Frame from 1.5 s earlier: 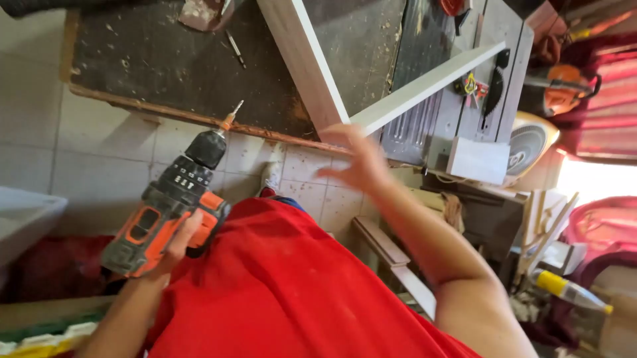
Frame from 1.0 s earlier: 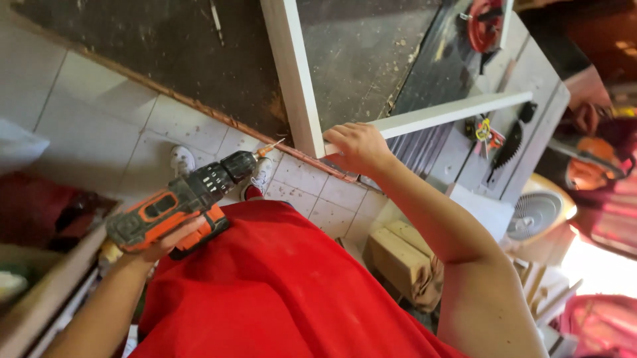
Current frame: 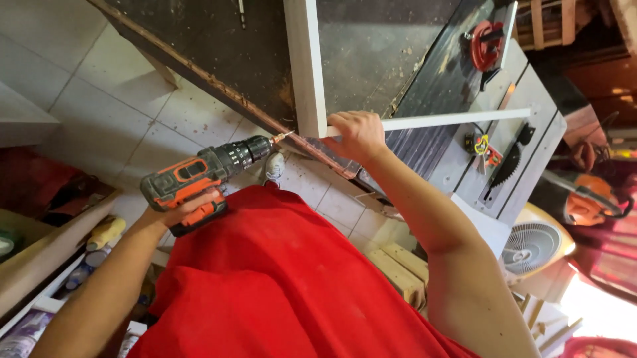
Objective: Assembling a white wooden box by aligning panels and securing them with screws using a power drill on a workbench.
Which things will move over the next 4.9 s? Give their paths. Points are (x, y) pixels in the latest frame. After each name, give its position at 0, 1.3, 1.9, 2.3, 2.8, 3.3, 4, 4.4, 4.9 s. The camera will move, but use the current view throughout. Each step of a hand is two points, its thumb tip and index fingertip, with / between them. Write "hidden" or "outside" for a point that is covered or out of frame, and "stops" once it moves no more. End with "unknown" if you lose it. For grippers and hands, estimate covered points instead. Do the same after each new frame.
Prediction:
orange and black cordless drill: (199, 177) (214, 169) (215, 166) (217, 161) (220, 158) (218, 155) (220, 157) stops
countersink drill bit with orange collar: (281, 137) (295, 140) (299, 140) stops
left hand: (224, 189)/(218, 188) (234, 188)/(221, 202) (233, 184)/(222, 195) (234, 177)/(218, 193) (234, 172)/(212, 190) (234, 170)/(214, 186) (238, 172)/(221, 186) (238, 173)/(223, 184) (240, 173)/(227, 184)

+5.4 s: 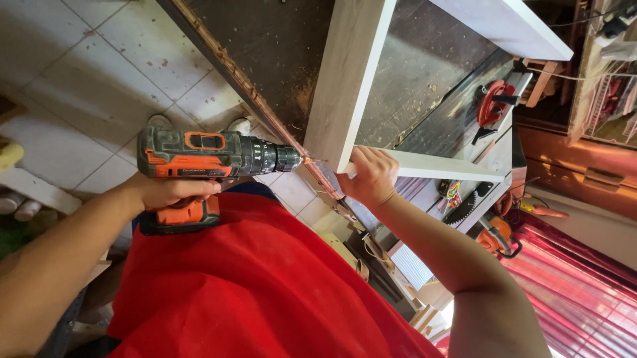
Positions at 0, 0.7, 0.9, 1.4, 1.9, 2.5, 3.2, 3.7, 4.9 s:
orange and black cordless drill: (207, 158) (200, 164) (198, 166) (192, 166) (191, 164) (192, 162) (204, 160) (212, 167) (206, 170)
left hand: (224, 188)/(206, 199) (218, 192)/(211, 202) (217, 192)/(218, 199) (212, 190)/(220, 195) (212, 186)/(222, 191) (213, 185)/(218, 191) (224, 182)/(230, 187) (224, 190)/(233, 180) (223, 191)/(233, 188)
right hand: (339, 162)/(352, 166) (351, 158)/(357, 170) (340, 150)/(356, 168) (337, 152)/(350, 161) (337, 149)/(349, 157) (331, 151)/(349, 160) (335, 150)/(348, 157) (349, 153)/(349, 157) (338, 155)/(350, 145)

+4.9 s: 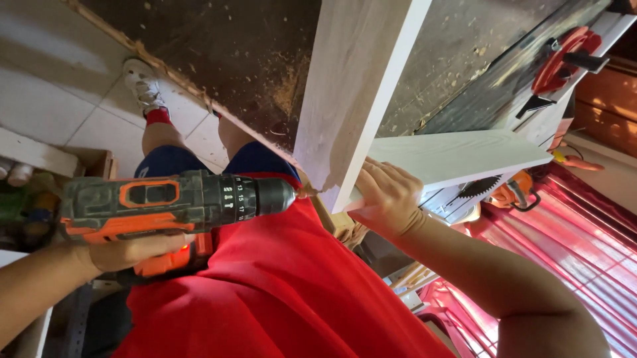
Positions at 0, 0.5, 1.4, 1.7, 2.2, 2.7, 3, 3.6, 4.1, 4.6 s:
orange and black cordless drill: (162, 209) (158, 209) (165, 205) (166, 206) (170, 205) (171, 205) (173, 207) (181, 200) (182, 192) (109, 217)
countersink drill bit with orange collar: (307, 193) (304, 193) (308, 192) (307, 194) (309, 193) (311, 191) (311, 192) (315, 186) (317, 189) (275, 181)
left hand: (188, 233)/(201, 226) (181, 233)/(195, 212) (185, 229)/(207, 208) (183, 233)/(202, 215) (185, 231)/(203, 210) (188, 231)/(209, 206) (189, 231)/(208, 205) (208, 232)/(195, 242) (207, 229)/(185, 245) (146, 250)/(166, 234)
right hand: (330, 201)/(350, 171) (336, 193)/(346, 175) (343, 189)/(356, 198) (345, 183)/(355, 196) (351, 183)/(356, 196) (350, 181)/(356, 196) (342, 181)/(352, 192) (335, 194)/(350, 188) (353, 187)/(340, 165) (361, 194)/(340, 173)

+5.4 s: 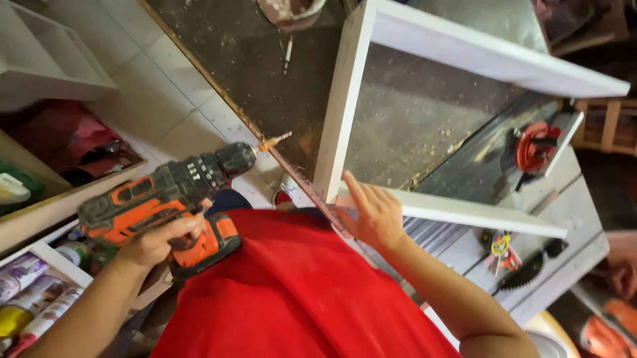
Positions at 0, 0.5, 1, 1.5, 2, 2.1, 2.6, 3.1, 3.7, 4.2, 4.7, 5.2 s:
orange and black cordless drill: (164, 199) (174, 191) (181, 235) (192, 205) (217, 182) (223, 179) (227, 175) (214, 175) (218, 173) (222, 174) (225, 173) (219, 174)
countersink drill bit with orange collar: (272, 142) (270, 177) (267, 196) (267, 199) (284, 188) (291, 186) (294, 183) (278, 183) (284, 182) (289, 183) (290, 183) (283, 182)
left hand: (195, 222)/(197, 233) (183, 208)/(187, 202) (199, 248)/(180, 260) (210, 226)/(194, 236) (225, 208)/(227, 207) (230, 205)/(234, 205) (233, 202)/(236, 200) (224, 200)/(218, 204) (227, 200)/(225, 200) (230, 201)/(233, 197) (231, 201)/(236, 199) (227, 202)/(233, 203)
right hand: (338, 206)/(345, 175) (334, 188)/(340, 199) (330, 196)/(354, 196) (328, 194)/(345, 194) (324, 194)/(342, 197) stops

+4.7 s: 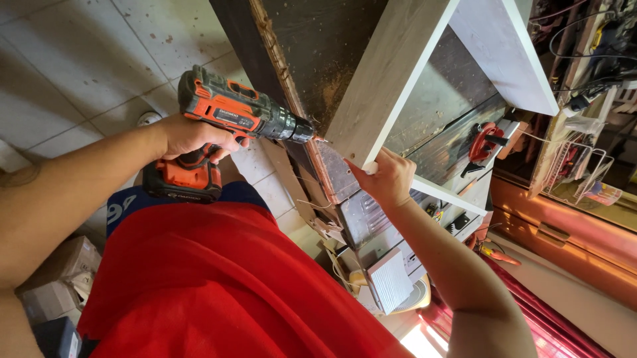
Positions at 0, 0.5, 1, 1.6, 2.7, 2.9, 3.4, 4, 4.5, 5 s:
countersink drill bit with orange collar: (320, 139) (320, 138) (322, 136) (321, 127) (324, 122) (324, 125) (328, 127) (325, 132) (326, 123) (326, 126)
left hand: (238, 148)/(241, 147) (239, 149)/(244, 151) (241, 148)/(242, 152) (238, 141)/(234, 149) (244, 132)/(241, 136) (248, 136)/(242, 141) (253, 136)/(245, 139) (248, 144)/(255, 150) (247, 133)/(255, 135) (246, 135)/(245, 142)
right hand: (352, 160)/(367, 164) (348, 161)/(369, 168) (351, 163)/(372, 170) (357, 156)/(379, 176) (369, 159)/(382, 175) (368, 160)/(381, 176) (374, 161)/(381, 172) (368, 155)/(382, 170) (351, 168)/(368, 171) (356, 167)/(375, 163)

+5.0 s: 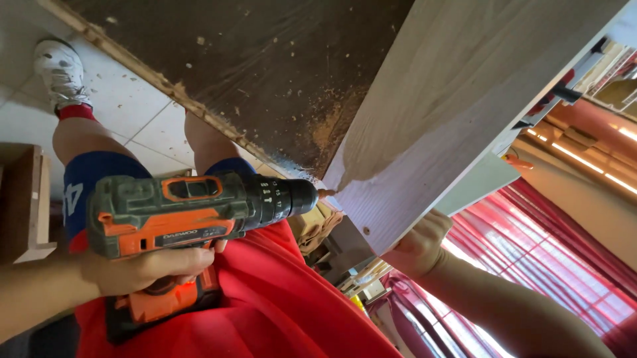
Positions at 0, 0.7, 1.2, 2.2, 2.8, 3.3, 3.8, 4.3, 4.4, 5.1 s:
orange and black cordless drill: (187, 217) (193, 218) (195, 220) (178, 216) outside (166, 329) hidden hidden hidden hidden
countersink drill bit with orange collar: (326, 193) (330, 194) (329, 194) (324, 204) (241, 229) (323, 141) hidden hidden hidden hidden
left hand: (214, 253)/(215, 256) (224, 252)/(220, 257) (226, 255)/(221, 261) (211, 262)/(186, 290) outside/(94, 344) (135, 302)/(146, 310) unknown
right hand: (370, 221)/(396, 218) (379, 221)/(414, 211) (382, 222)/(424, 209) (386, 211)/(381, 192) (386, 225)/(449, 213) outside unknown

